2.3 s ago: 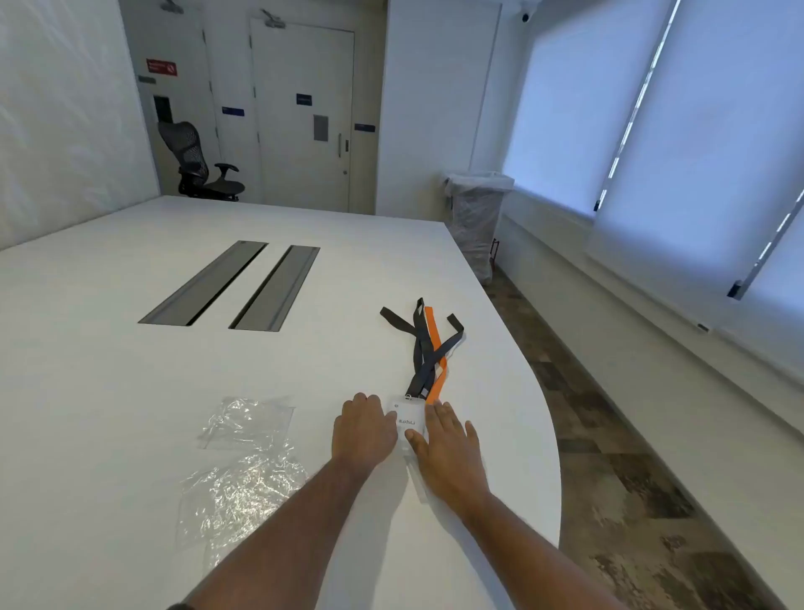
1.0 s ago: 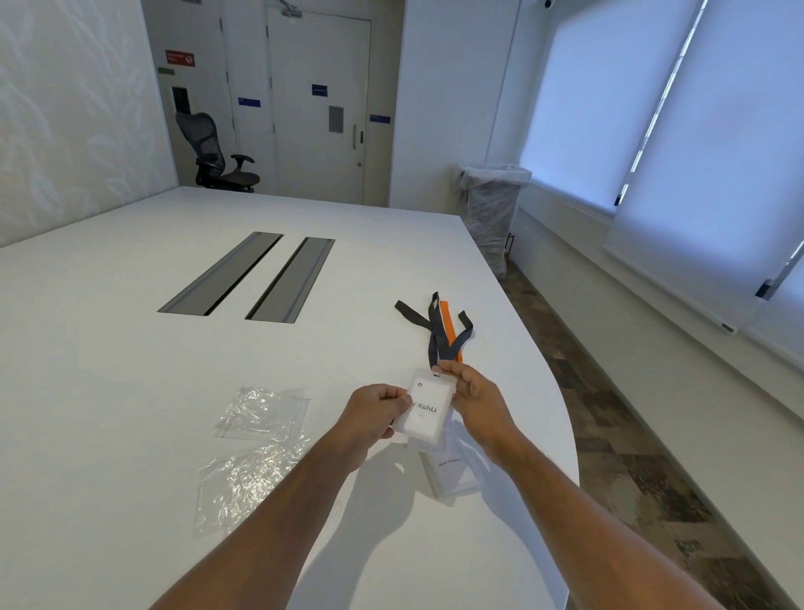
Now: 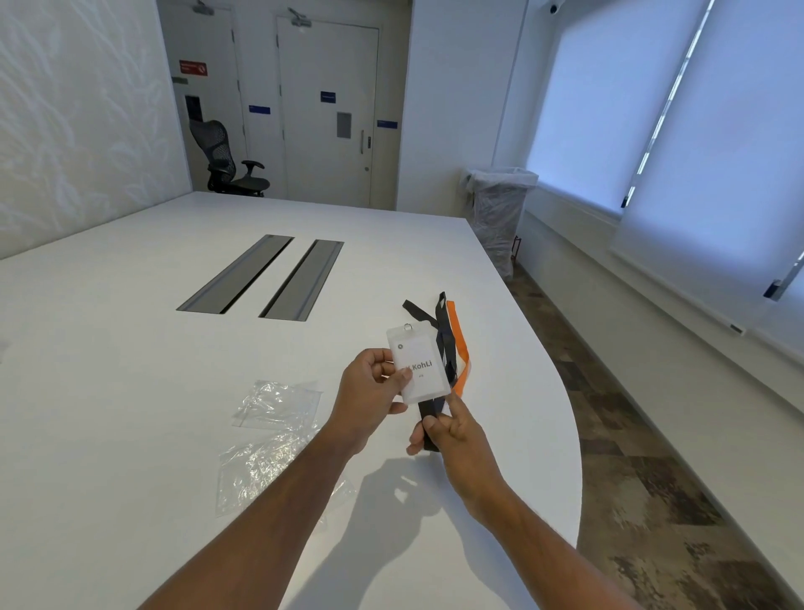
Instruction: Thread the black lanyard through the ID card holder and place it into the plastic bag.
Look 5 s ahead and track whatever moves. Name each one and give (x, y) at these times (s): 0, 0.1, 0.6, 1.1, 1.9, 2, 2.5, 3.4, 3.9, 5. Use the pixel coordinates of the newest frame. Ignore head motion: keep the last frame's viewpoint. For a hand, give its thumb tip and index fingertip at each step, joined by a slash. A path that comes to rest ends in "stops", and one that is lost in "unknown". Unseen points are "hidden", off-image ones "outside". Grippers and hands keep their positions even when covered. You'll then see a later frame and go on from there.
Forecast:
ID card holder with black lanyard: (418, 362) (413, 359) (416, 379) (417, 422) (422, 417) (421, 412) (413, 376) (408, 387) (410, 423) (401, 443)
left hand: (406, 369)/(395, 358) (403, 367)/(391, 355) (408, 388)/(393, 374) (409, 424)/(405, 406) (404, 420)/(403, 402) (403, 414)/(401, 396) (399, 383)/(388, 367) (394, 396)/(386, 380) (397, 422)/(397, 404) (277, 398)/(255, 396)
right hand: (431, 414)/(434, 377) (428, 417)/(446, 375) (420, 416)/(418, 394) (433, 382)/(413, 372) (435, 400)/(420, 393) (429, 408)/(418, 396) (419, 429)/(413, 414) (420, 430)/(410, 413) (416, 410)/(411, 403) (416, 418)/(417, 406)

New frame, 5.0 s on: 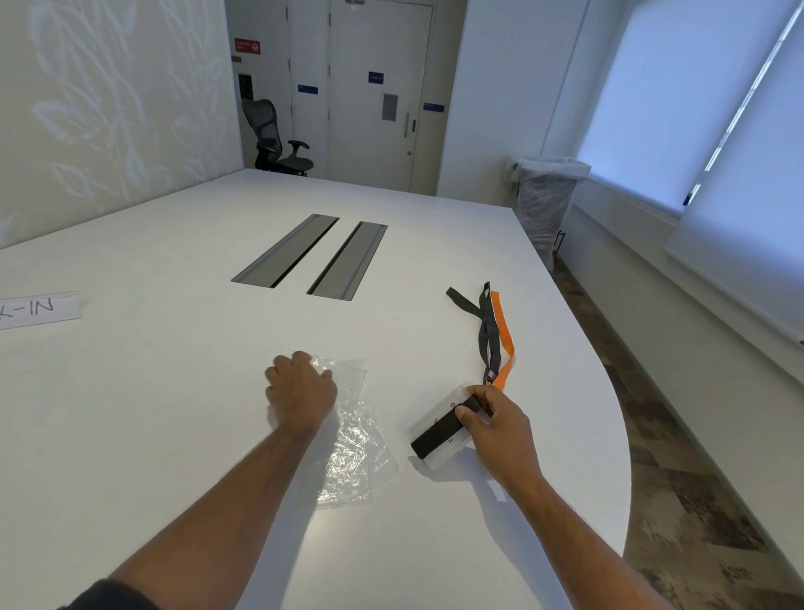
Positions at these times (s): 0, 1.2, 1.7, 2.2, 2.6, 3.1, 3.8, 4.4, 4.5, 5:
ID card holder with black lanyard: (447, 428) (485, 374) (494, 350) (484, 375) (469, 387) (453, 407) (437, 418) (434, 424) (440, 424) (438, 399)
clear plastic bag: (337, 381) (406, 367) (424, 409) (429, 415) (435, 424) (445, 422) (437, 422) (435, 426) (441, 428) (441, 403)
left hand: (326, 372)/(305, 368) (381, 339)/(396, 335) (425, 376)/(433, 377) (445, 386)/(441, 376) (458, 394)/(455, 373) (462, 387)/(466, 388) (439, 370)/(444, 381) (428, 370)/(434, 393) (434, 375)/(442, 390) (424, 406)/(421, 384)
right hand: (463, 404)/(465, 393) (507, 369)/(517, 357) (516, 352)/(531, 339) (504, 361)/(508, 339) (487, 366)/(482, 343) (465, 374)/(471, 366) (472, 390)/(462, 375) (476, 400)/(474, 384) (480, 395)/(479, 381) (498, 388)/(496, 380)

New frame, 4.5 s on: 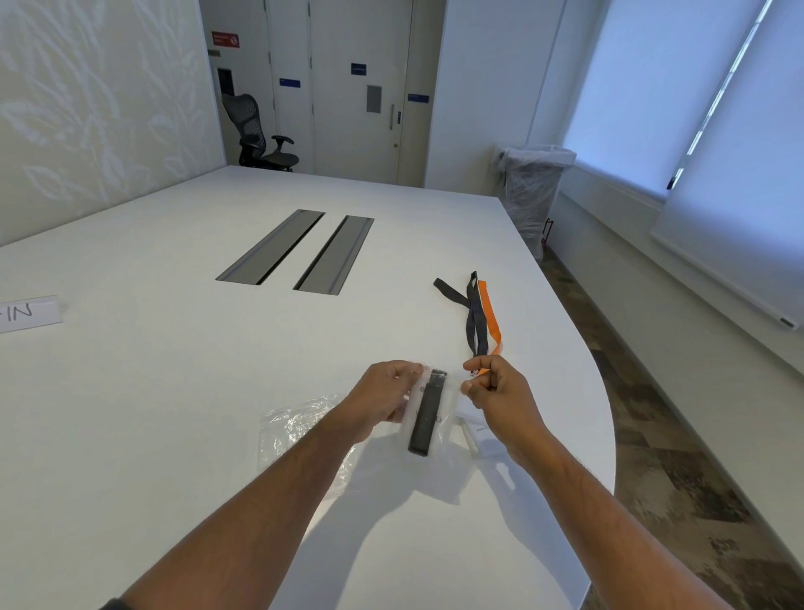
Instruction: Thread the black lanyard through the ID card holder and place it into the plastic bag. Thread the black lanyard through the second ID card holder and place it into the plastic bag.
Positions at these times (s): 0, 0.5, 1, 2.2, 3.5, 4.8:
ID card holder with black lanyard: (427, 413) (426, 388) (375, 351) (361, 354) stops
ID card holder with black lanyard: (470, 400) (470, 400) (470, 400) (471, 389) (465, 333) (467, 381)
clear plastic bag: (428, 416) (428, 391) (377, 352) (361, 356) stops
left hand: (421, 365)/(430, 379) (412, 396)/(410, 375) (371, 358)/(358, 345) (454, 393)/(446, 393) (442, 338)/(447, 334) (451, 378)/(456, 373)
right hand: (467, 383)/(465, 369) (485, 375)/(483, 367) (505, 391)/(502, 384) (468, 409)/(485, 375) (478, 372)/(458, 360) (507, 339)/(477, 329)

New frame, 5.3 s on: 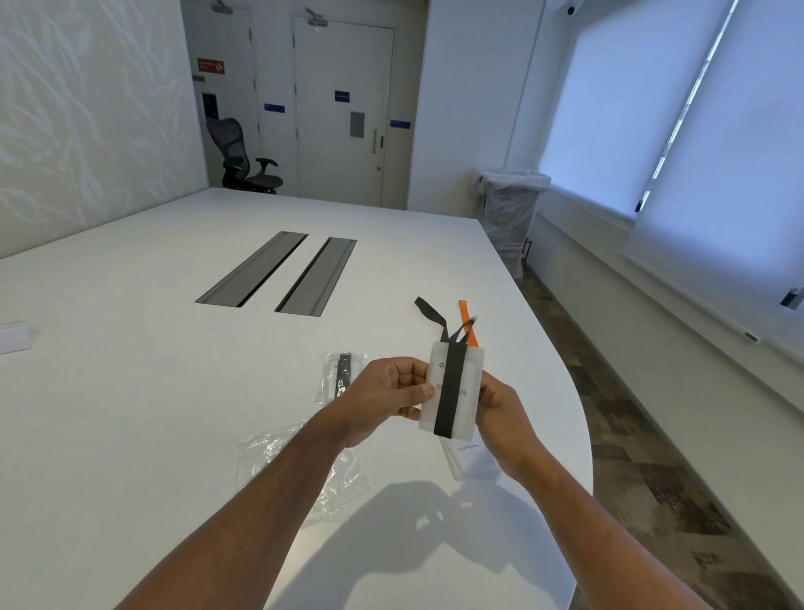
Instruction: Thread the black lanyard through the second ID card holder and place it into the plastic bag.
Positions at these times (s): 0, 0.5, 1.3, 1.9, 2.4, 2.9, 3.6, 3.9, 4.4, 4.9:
ID card holder with black lanyard: (451, 390) (435, 354) (422, 365) (439, 418) (422, 439) (409, 438) (415, 431) (439, 386) (449, 383) (444, 403)
clear plastic bag: (276, 459) (276, 459) (276, 459) (276, 459) (276, 459) (276, 459) (319, 470) (346, 459) (405, 472) (389, 469)
left hand: (433, 387)/(440, 379) (418, 358)/(420, 352) (406, 371)/(406, 368) (423, 416)/(427, 413) (403, 429)/(406, 428) (307, 435)/(295, 428) (313, 417)/(318, 417) (353, 417)/(351, 415) (412, 437)/(400, 428) (411, 425)/(394, 416)
right hand: (454, 381)/(444, 369) (442, 405)/(437, 386) (421, 417)/(426, 400) (442, 394)/(440, 388) (429, 404)/(428, 399) (424, 404)/(422, 401) (434, 399)/(433, 394) (471, 379)/(471, 372) (480, 377)/(481, 368) (469, 386)/(466, 374)

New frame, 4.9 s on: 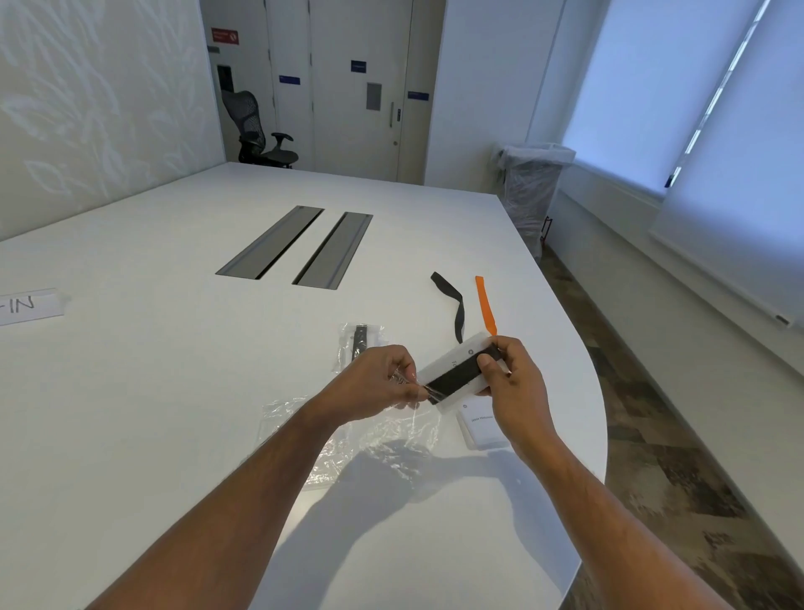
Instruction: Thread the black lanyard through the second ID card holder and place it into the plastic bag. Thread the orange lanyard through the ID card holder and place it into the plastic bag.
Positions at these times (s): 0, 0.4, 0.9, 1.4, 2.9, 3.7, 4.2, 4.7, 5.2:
ID card holder with black lanyard: (460, 374) (434, 396) (431, 405) (424, 412) (411, 353) stops
ID card holder with orange lanyard: (484, 423) (484, 423) (484, 423) (484, 423) (484, 423) (484, 423) (484, 423) (492, 399) (498, 366)
clear plastic bag: (404, 434) (416, 420) (425, 416) (423, 416) (412, 354) stops
left hand: (426, 394)/(409, 385) (445, 381)/(433, 361) (446, 377)/(448, 370) (424, 361)/(434, 367) (400, 375)/(389, 361) (392, 362)/(392, 353) (468, 406)/(451, 382) (474, 399)/(468, 379) (477, 366)/(478, 350)
right hand: (486, 357)/(483, 345) (449, 367)/(449, 355) (451, 366)/(452, 366) (453, 379)/(440, 370) (433, 387)/(436, 375) (440, 372)/(433, 357) (466, 428)/(493, 405) (481, 405)/(502, 393) (522, 342)/(508, 351)

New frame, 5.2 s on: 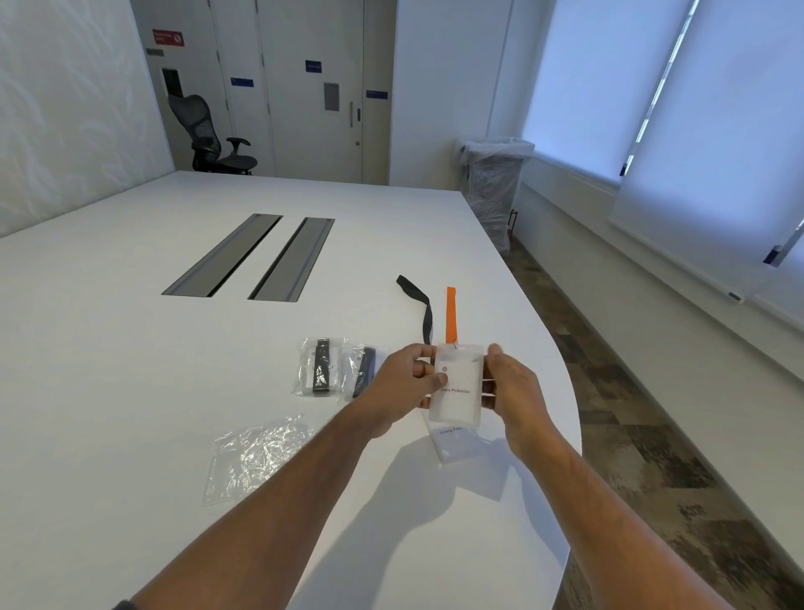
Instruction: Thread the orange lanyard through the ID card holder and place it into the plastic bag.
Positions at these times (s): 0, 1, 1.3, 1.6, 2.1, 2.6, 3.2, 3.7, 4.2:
ID card holder with orange lanyard: (457, 385) (442, 359) (427, 346) (418, 352) (430, 383) (433, 396) (433, 383) (415, 346) (398, 355)
left hand: (444, 377)/(444, 359) (427, 353)/(422, 334) (409, 343)/(402, 324) (404, 347)/(396, 326) (420, 373)/(422, 351) (423, 380)/(425, 359) (421, 370)/(422, 349) (397, 338)/(394, 320) (387, 346)/(380, 327)
right hand: (488, 347)/(475, 358) (457, 397)/(431, 387) (443, 398)/(425, 382) (434, 397)/(452, 348) (444, 332)/(426, 326) (474, 340)/(438, 337) (443, 364)/(433, 354) (424, 395)/(427, 375) (420, 396)/(417, 390)

